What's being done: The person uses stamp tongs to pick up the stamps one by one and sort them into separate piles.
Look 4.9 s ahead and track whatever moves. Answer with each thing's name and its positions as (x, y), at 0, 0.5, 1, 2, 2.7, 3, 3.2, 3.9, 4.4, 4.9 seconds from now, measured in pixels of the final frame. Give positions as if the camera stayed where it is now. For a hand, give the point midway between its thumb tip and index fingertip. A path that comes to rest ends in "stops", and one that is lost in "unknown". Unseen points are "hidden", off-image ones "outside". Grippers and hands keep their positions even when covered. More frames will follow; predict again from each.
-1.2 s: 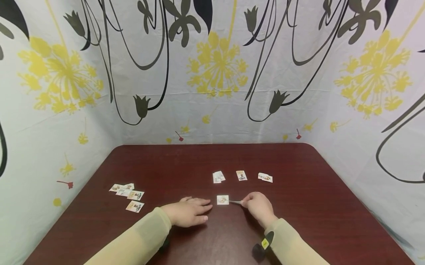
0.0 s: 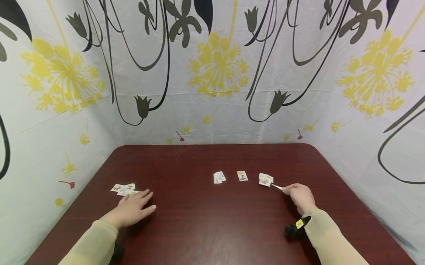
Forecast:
metal stamp tongs: (278, 188) (283, 186) (283, 186) (284, 186) (279, 185) (278, 186) (278, 187) (261, 190) (253, 192) (244, 195)
orange-topped portrait stamp: (137, 195) (138, 196) (138, 196) (142, 195) (156, 195) (160, 195) (163, 196) (180, 198) (192, 201) (197, 201)
left hand: (159, 201) (147, 201) (146, 201) (151, 202) (163, 204) (167, 204) (170, 205) (187, 208) (198, 211) unknown
right hand: (287, 191) (292, 190) (292, 191) (294, 190) (288, 188) (285, 188) (286, 188) (271, 193) (263, 194) (253, 196)

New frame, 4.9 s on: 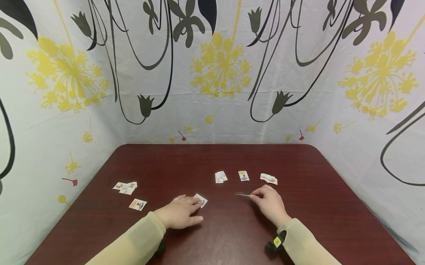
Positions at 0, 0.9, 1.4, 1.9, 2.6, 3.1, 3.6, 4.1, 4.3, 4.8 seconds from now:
metal stamp tongs: (245, 195) (231, 203) (226, 204) (225, 203) (228, 206) (228, 206) (227, 201) stops
orange-topped portrait stamp: (199, 200) (209, 202) (209, 202) (209, 202) (212, 201) (213, 201) (213, 201) stops
right hand: (255, 196) (241, 205) (235, 205) (233, 204) (237, 207) (238, 208) (237, 203) stops

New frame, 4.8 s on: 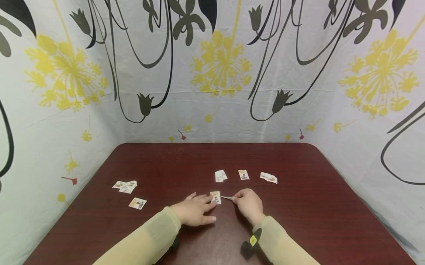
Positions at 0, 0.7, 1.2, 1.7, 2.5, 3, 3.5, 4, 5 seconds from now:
metal stamp tongs: (228, 198) (229, 198) (241, 190) (251, 182) (257, 181) (258, 181) (257, 182) (256, 182) (236, 188)
orange-topped portrait stamp: (216, 198) (216, 197) (229, 188) (239, 178) (246, 177) stops
orange-topped portrait stamp: (137, 203) (137, 203) (137, 203) (137, 203) hidden hidden (141, 202) (151, 200) (188, 199)
right hand: (237, 200) (238, 199) (250, 192) (260, 185) (267, 183) (269, 183) (267, 184) (266, 184) (246, 190)

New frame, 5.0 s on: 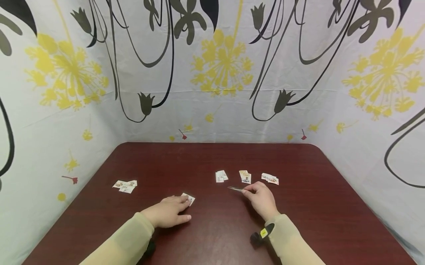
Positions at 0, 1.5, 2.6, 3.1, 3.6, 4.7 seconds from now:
metal stamp tongs: (237, 189) (229, 203) stops
orange-topped portrait stamp: (188, 199) (212, 203) (214, 204) (215, 203) hidden (217, 203)
left hand: (195, 210) (219, 216) stops
right hand: (247, 192) (238, 203) stops

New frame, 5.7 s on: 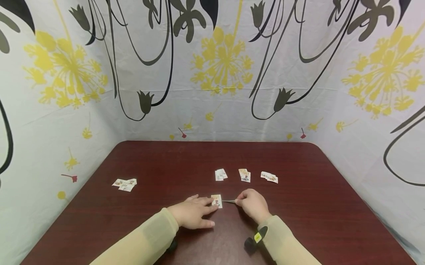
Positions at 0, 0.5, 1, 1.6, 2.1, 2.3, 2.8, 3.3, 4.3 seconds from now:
metal stamp tongs: (230, 201) (231, 200) (232, 199) (233, 199) (236, 197) (238, 195) (246, 188) (250, 183) (253, 182)
orange-topped portrait stamp: (216, 202) (219, 200) (220, 200) (220, 199) (223, 197) (226, 194) (234, 185) (238, 181) (241, 178)
right hand: (240, 202) (241, 201) (242, 200) (242, 201) (245, 198) (248, 196) (255, 189) (260, 186) (262, 183)

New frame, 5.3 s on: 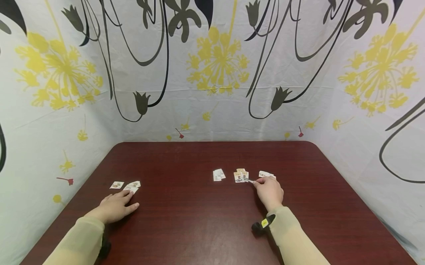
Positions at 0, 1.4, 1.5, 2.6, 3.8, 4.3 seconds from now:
metal stamp tongs: (251, 181) (236, 188) (235, 188) (226, 196) (228, 199) (229, 201)
pale white stamp: (131, 189) (180, 190) (183, 191) hidden (187, 196) (172, 188)
white stamp with reddish picture: (135, 184) (185, 187) (188, 188) hidden (213, 200) (214, 204)
left hand: (140, 199) (186, 205) (189, 205) unknown
right hand: (259, 182) (246, 189) (245, 189) (236, 197) stops

